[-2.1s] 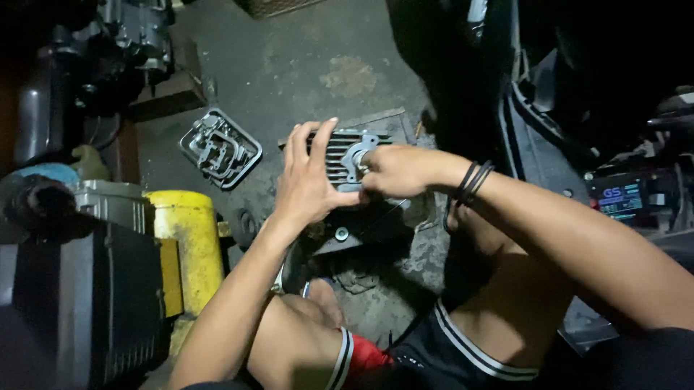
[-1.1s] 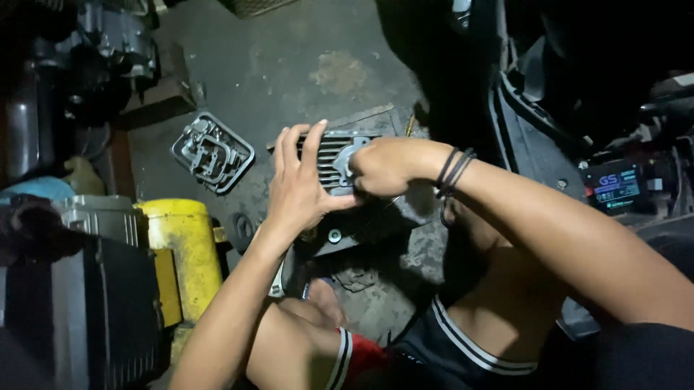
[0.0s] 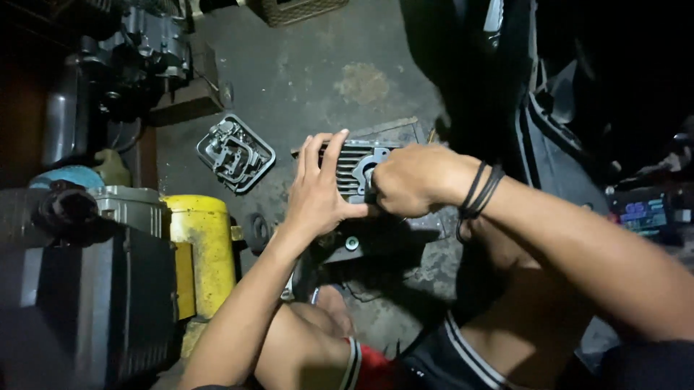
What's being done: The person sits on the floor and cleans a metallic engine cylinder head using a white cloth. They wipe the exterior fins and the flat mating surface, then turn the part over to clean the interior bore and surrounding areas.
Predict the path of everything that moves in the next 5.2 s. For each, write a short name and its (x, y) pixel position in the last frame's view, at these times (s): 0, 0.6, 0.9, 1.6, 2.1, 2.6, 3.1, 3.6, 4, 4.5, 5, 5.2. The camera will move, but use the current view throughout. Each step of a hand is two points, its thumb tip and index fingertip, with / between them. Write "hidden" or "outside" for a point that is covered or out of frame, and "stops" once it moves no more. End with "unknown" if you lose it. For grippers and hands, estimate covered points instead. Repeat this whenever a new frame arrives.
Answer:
finned metal engine cylinder head: (355, 171) (357, 173) (358, 174) (365, 181) (369, 177) (368, 176) (370, 182) (362, 177) (356, 170) (374, 173) stops
stained white cloth: hidden hidden hidden (429, 151) (428, 207) (445, 227) (439, 219) (503, 188) (508, 217) (418, 225) (390, 218) (387, 231)
left hand: (368, 214)/(344, 133) (371, 216)/(353, 131) (376, 215)/(352, 132) (378, 218)/(342, 141) (377, 218)/(342, 137) (379, 219)/(344, 139) (368, 158)/(358, 129) (344, 144)/(343, 143) (332, 136)/(332, 138) (356, 146)/(354, 143) (367, 165)/(363, 162) (375, 178)/(363, 175)
right hand: (390, 195)/(407, 200) (383, 191)/(400, 197) (384, 187)/(405, 193) (443, 181)/(470, 178) (450, 236)/(466, 236) (452, 229)/(416, 216) (429, 208)/(458, 251) (502, 210)/(477, 197) (510, 258)/(488, 225) (426, 255)/(416, 255) (377, 240)/(397, 261) (371, 237)/(390, 259)

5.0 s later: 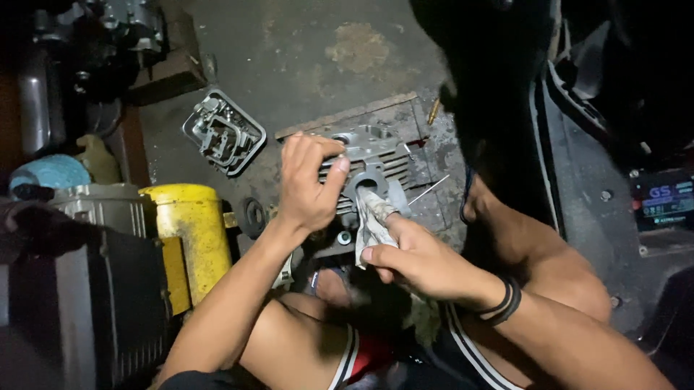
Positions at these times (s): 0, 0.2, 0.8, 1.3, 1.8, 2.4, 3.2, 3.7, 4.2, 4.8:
stained white cloth: (375, 225) (372, 240) (372, 283) (369, 298) (373, 299) (368, 303) (374, 276) (370, 296) (356, 304) (369, 318)
left hand: (348, 160)/(344, 154) (358, 173)/(344, 169) (366, 171)/(359, 173) (354, 178)/(348, 182) (355, 178)/(351, 181) (359, 177)/(350, 185) (357, 181)/(350, 183) (354, 180)/(349, 181) (351, 180)/(351, 187) (344, 191)/(348, 194)
right hand: (359, 253)/(383, 275) (353, 249)/(375, 273) (352, 254)/(382, 267) (358, 234)/(373, 238) (360, 248)/(371, 251) (357, 244)/(376, 255) (365, 265)/(364, 262) (370, 244)/(392, 263) (367, 227)/(388, 247) (385, 239)/(401, 263)

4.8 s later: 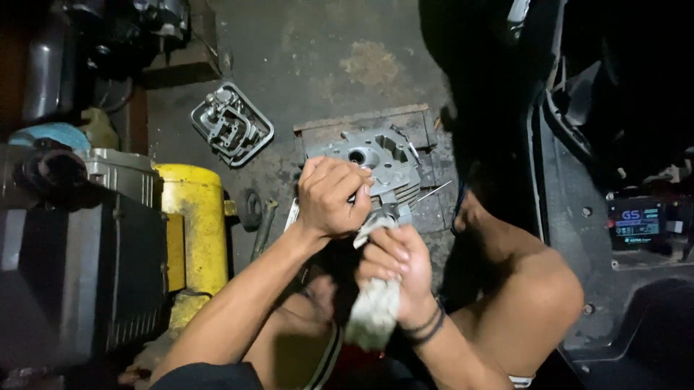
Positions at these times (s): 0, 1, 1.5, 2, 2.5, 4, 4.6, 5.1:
finned metal engine cylinder head: (372, 171) (372, 170) (369, 169) (372, 170) (371, 168) (372, 156) (372, 163) (371, 164)
stained white cloth: (374, 301) (370, 299) (376, 312) (379, 302) (371, 295) (528, 159) (504, 133) (512, 136)
left hand: (362, 183)/(366, 186) (362, 181)/(365, 183) (368, 179)/(367, 182) (368, 182)/(368, 182) (368, 178)/(368, 181) (383, 107)/(375, 123) (389, 111)/(378, 122) (384, 111)/(372, 124)
right hand: (395, 230)/(408, 253) (389, 227)/(405, 249) (396, 241)/(408, 268) (397, 234)/(409, 259) (392, 228)/(402, 255) (445, 164)/(445, 175) (422, 148)/(430, 155) (428, 151)/(434, 159)

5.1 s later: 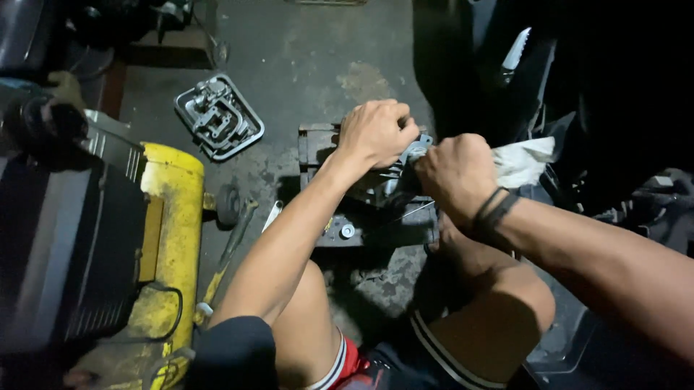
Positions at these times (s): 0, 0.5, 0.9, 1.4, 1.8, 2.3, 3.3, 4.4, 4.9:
finned metal engine cylinder head: (388, 170) (389, 166) (389, 161) (392, 178) (402, 180) (397, 178) (382, 173) (380, 177) (383, 172)
stained white cloth: (515, 163) (506, 155) (500, 134) (488, 213) (506, 192) (475, 150) (437, 156) (442, 159) (454, 163)
left hand: (410, 123)/(393, 134) (408, 120)/(392, 136) (401, 115)/(388, 119) (396, 152)/(390, 133) (393, 154)/(386, 126) (405, 203)/(389, 128) (392, 175)/(392, 156) (387, 197)/(388, 179) (390, 191)/(374, 135)
right hand: (439, 167)/(441, 175) (440, 169)/(443, 180) (500, 165)/(482, 99) (484, 216)/(475, 200) (499, 195)/(501, 192) (452, 170)/(470, 194) (419, 179)/(431, 147) (412, 182)/(426, 167) (425, 180)/(438, 180)

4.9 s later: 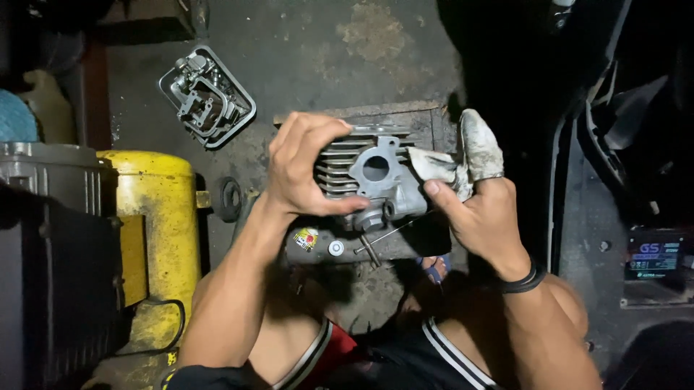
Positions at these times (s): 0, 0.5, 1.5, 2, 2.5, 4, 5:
finned metal engine cylinder head: (369, 177) (342, 140) (346, 101) (343, 97) (344, 103) (340, 132) (316, 154)
stained white cloth: (466, 158) (438, 161) (446, 171) (456, 171) (459, 175) (478, 145) (507, 155)
left hand: (376, 205)/(352, 128) (338, 153)/(305, 90) (322, 66)/(309, 38) (309, 50)/(303, 27) (306, 58)/(302, 35) (391, 155)/(369, 120) (328, 170)/(307, 145)
right hand: (426, 183)/(444, 180) (388, 183)/(421, 179) (414, 195)/(428, 166) (425, 193)/(444, 160) (429, 197)/(442, 171) (444, 168)/(467, 129) (459, 166)/(480, 165)

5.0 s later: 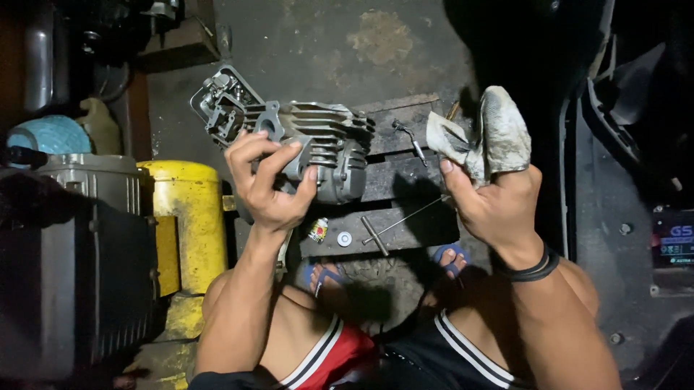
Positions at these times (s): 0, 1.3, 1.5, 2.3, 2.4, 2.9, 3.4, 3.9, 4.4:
finned metal engine cylinder head: (309, 152) (351, 185) (353, 188) (361, 189) (369, 188) (360, 180) (357, 159) (350, 147) (344, 143)
stained white cloth: (486, 138) (421, 131) (425, 137) (430, 130) (438, 130) (448, 125) (461, 100) (444, 90) (432, 84)
left hand: (320, 166)/(300, 144) (295, 208)/(278, 147) (307, 160)/(314, 133) (317, 157)/(329, 136) (325, 157)/(333, 138) (308, 200)/(325, 155) (311, 196)/(305, 152) (311, 190)/(300, 153) (301, 166)/(297, 144)
right hand: (440, 152)/(461, 150) (393, 154)/(405, 177) (389, 155)/(400, 160) (399, 140)/(407, 152) (431, 134)/(430, 144) (423, 141)/(434, 151) (454, 122)/(462, 61) (452, 108)/(445, 52) (439, 100)/(427, 54)

